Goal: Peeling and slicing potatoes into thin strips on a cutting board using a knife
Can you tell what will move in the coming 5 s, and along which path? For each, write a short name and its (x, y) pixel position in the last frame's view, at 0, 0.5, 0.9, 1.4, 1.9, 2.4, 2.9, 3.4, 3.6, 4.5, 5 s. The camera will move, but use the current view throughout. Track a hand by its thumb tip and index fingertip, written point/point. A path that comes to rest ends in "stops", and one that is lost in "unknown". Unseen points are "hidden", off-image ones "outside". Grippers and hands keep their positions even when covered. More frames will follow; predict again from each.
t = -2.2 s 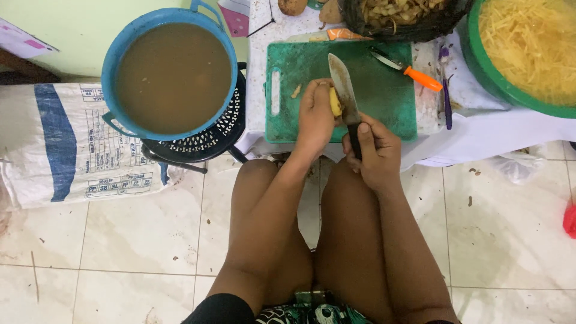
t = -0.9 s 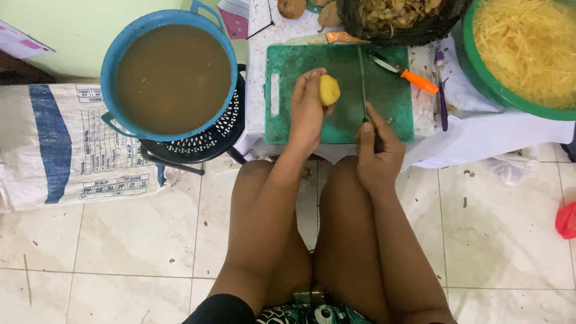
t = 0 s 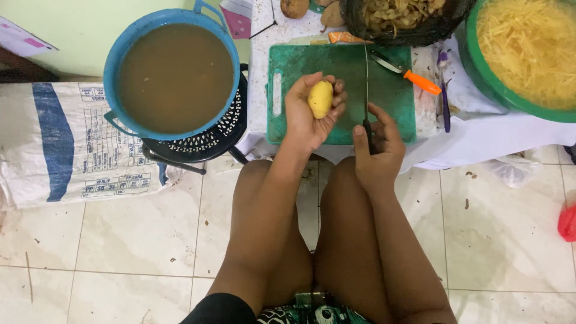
kitchen knife with black handle: (367, 101) (353, 73) (404, 52) (369, 75) (378, 72) (364, 64) (360, 67) (357, 75) (369, 76) (413, 98) (406, 127)
peeled yellow potato: (320, 98) (327, 100) (327, 96) (327, 92) (253, 64) (208, 68) (170, 71) (221, 56) (249, 47) (338, 79) (338, 79)
left hand: (315, 72)/(330, 76) (319, 71)/(338, 82) (317, 69)/(334, 87) (316, 78)/(336, 82) (271, 60)/(259, 52) (197, 96)/(186, 88) (175, 64)/(173, 74) (170, 37)/(178, 48) (252, 41)/(255, 38) (299, 93)/(296, 79) (298, 97)/(299, 93)
right hand: (364, 126)/(373, 107) (315, 109)/(369, 75) (369, 79)/(394, 67) (335, 97)/(383, 61) (353, 93)/(383, 70) (347, 96)/(365, 72) (350, 99)/(361, 74) (354, 101)/(360, 77) (364, 103)/(371, 79) (404, 125)/(414, 110) (414, 144)/(412, 131)

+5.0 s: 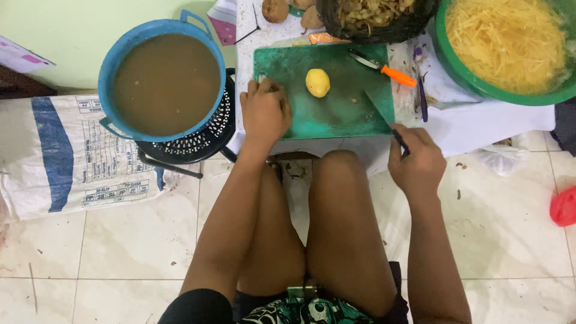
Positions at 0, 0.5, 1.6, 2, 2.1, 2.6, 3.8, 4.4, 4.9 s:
kitchen knife with black handle: (387, 124) (388, 129) (344, 136) (353, 134) (346, 139) (361, 137) (410, 38) (415, 24) (408, 42)
left hand: (284, 103)/(286, 100) (321, 142)/(328, 124) (328, 126)/(328, 128) (328, 127)/(331, 128) (328, 127)/(330, 127) (330, 124)/(333, 125) (393, 81)/(413, 34) outside (350, 4)/outside
right hand: (396, 141)/(392, 128) (395, 145)/(392, 133) (349, 164)/(350, 141) (359, 158)/(355, 140) (353, 163)/(350, 146) (372, 157)/(369, 139) (415, 62)/(418, 40) (419, 46)/(423, 26) (410, 69)/(418, 44)

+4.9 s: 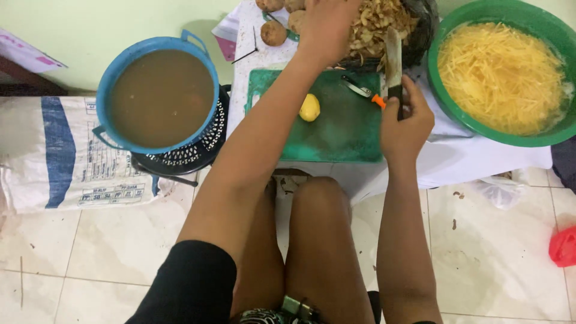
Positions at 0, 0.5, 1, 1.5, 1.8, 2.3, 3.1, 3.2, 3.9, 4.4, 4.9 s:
kitchen knife with black handle: (394, 76) (342, 137) (328, 141) (314, 140) (315, 138) (314, 136) (328, 138) (329, 138) (318, 134) (393, 127) (323, 150)
peeled yellow potato: (309, 107) (300, 105) (310, 121) (313, 122) (315, 122) (312, 120) (304, 116) (304, 124) (298, 129) stops
left hand: (344, 32)/outside (301, 118)/(295, 90) (315, 137)/(308, 107) (306, 117)/(305, 109) (308, 118)/(307, 108) (309, 117)/(305, 107) (296, 122)/(311, 110) (296, 130)/(309, 122) (295, 131)/(308, 107) (284, 115)/(278, 109) (289, 129)/(292, 119)
right hand: (396, 102)/(404, 78) (344, 161)/(349, 144) (332, 162)/(335, 142) (321, 165)/(317, 142) (319, 166)/(317, 141) (318, 162)/(317, 135) (335, 162)/(333, 138) (335, 161)/(334, 137) (329, 157)/(326, 134) (382, 151)/(392, 131) (332, 170)/(329, 148)

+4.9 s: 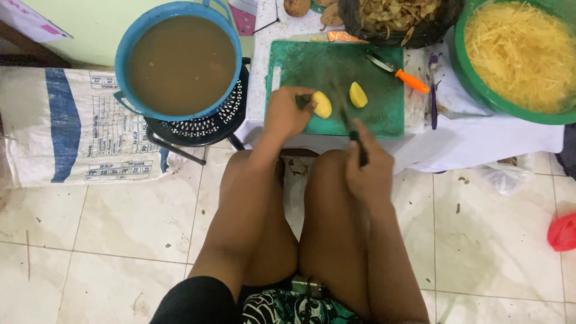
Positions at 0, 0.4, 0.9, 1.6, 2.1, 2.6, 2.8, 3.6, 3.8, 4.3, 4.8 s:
kitchen knife with black handle: (348, 124) (333, 113) (329, 110) (335, 127) (388, 159) (378, 157) (335, 143) (342, 116) (341, 115) (339, 111) (329, 112)
peeled yellow potato: (321, 104) (322, 102) (323, 101) (323, 101) (324, 104) (324, 108) (324, 108) (346, 92) stops
peeled potato half: (358, 95) (358, 95) (358, 95) (358, 95) (355, 99) (335, 63) (291, 66) (326, 104) stops
left hand: (310, 106)/(314, 96) (310, 102)/(315, 93) (311, 100)/(311, 97) (320, 102)/(314, 95) (335, 102)/(357, 88) (336, 74)/(333, 63) (297, 73)/(290, 68) (316, 104)/(314, 103) (314, 106)/(311, 100) (315, 106)/(315, 98) (316, 104)/(318, 101)
right hand: (357, 144)/(355, 122) (343, 138)/(338, 114) (338, 139)/(331, 113) (345, 158)/(338, 133) (397, 181)/(390, 160) (385, 180)/(382, 157) (346, 163)/(337, 142) (349, 136)/(344, 115) (349, 136)/(344, 113) (344, 137)/(341, 113) (332, 140)/(332, 111)

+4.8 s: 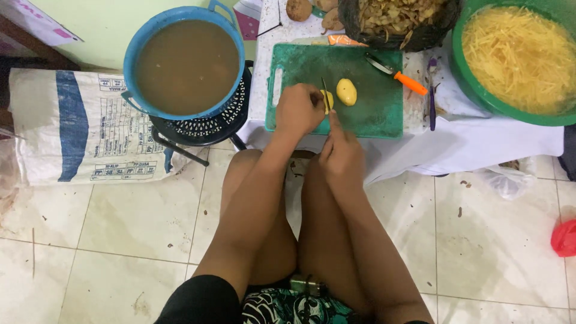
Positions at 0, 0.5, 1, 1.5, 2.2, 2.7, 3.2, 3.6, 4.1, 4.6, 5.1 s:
kitchen knife with black handle: (329, 110) (327, 109) (332, 124) (345, 133) (360, 121) (344, 125) (354, 112) (330, 110) stops
peeled yellow potato: (347, 92) (347, 92) (347, 92) (347, 92) (355, 88) (365, 84) stops
potato wedge slice: hidden hidden hidden (333, 97) (336, 102) (336, 99) (351, 87) stops
right hand: (332, 137)/(332, 110) (330, 137)/(330, 112) (336, 158)/(335, 128) (356, 161)/(349, 136) (370, 141)/(362, 117) (354, 147)/(344, 123) (356, 135)/(353, 111) (333, 142)/(332, 113) (336, 142)/(333, 112) (332, 147)/(334, 115) (331, 142)/(331, 113)

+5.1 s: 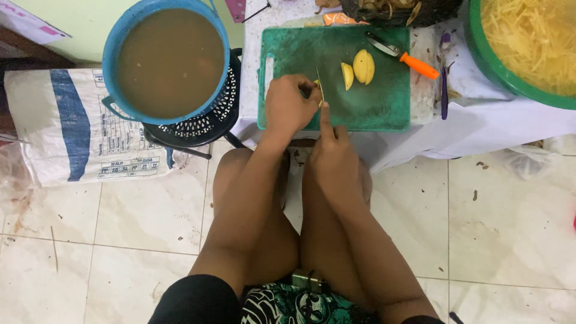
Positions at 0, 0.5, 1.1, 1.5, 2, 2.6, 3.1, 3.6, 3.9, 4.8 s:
kitchen knife with black handle: (323, 101) (325, 111) (327, 118) (349, 122) (354, 134) (332, 113) (324, 107) (325, 108) (324, 107) (324, 112)
thin potato slice: hidden hidden (322, 95) (344, 97) stops
left hand: (313, 90)/(313, 90) (312, 89)/(312, 89) (312, 90)/(312, 90) (310, 92)/(313, 91) (340, 112)/(340, 106) (311, 93)/(313, 88) stops
right hand: (326, 136)/(325, 104) (327, 146)/(327, 115) (332, 157)/(329, 123) (354, 159)/(349, 130) (355, 160)/(346, 134) (339, 146)/(336, 117) (332, 143)/(328, 111) (331, 144)/(328, 112) (331, 143)/(326, 110) (329, 153)/(328, 119)

